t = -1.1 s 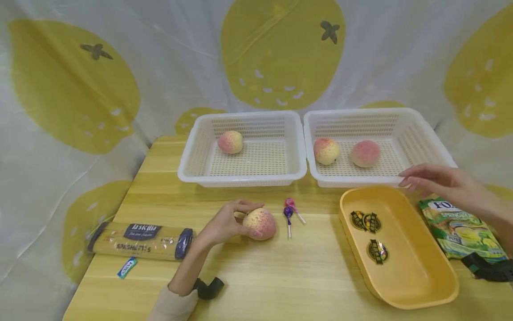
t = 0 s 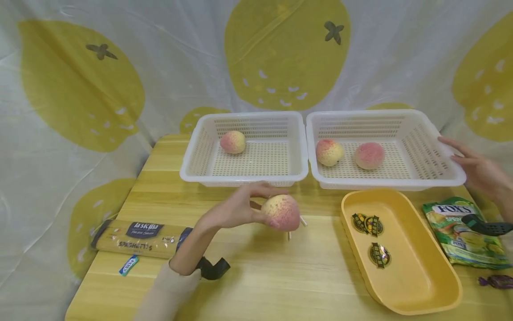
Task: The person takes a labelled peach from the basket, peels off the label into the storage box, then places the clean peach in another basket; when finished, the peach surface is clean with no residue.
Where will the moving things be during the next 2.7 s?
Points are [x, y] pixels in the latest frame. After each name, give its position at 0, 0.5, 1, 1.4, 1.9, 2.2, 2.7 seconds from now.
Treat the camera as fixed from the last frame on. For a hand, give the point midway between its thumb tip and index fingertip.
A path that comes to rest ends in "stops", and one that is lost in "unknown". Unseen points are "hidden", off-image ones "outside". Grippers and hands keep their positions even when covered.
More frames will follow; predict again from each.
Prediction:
yellow-pink speckled peach: [281, 213] [342, 157] [354, 168] [354, 171] stops
left hand: [278, 207] [342, 152] [356, 164] [351, 166] [303, 154] [211, 146] [189, 156]
right hand: [442, 146] [442, 147] [441, 147] [441, 147] [441, 146] [438, 144] [346, 118]

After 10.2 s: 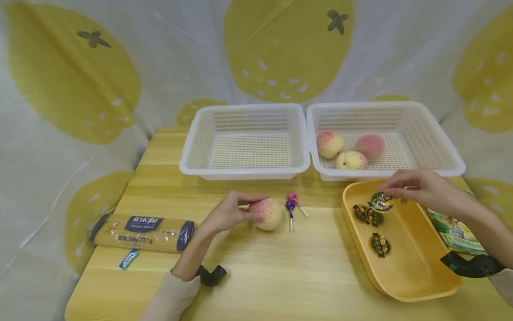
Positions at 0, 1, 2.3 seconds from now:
round black and gold label: [382, 202] [395, 235] [395, 235]
right hand: [379, 192] [382, 222] [441, 137]

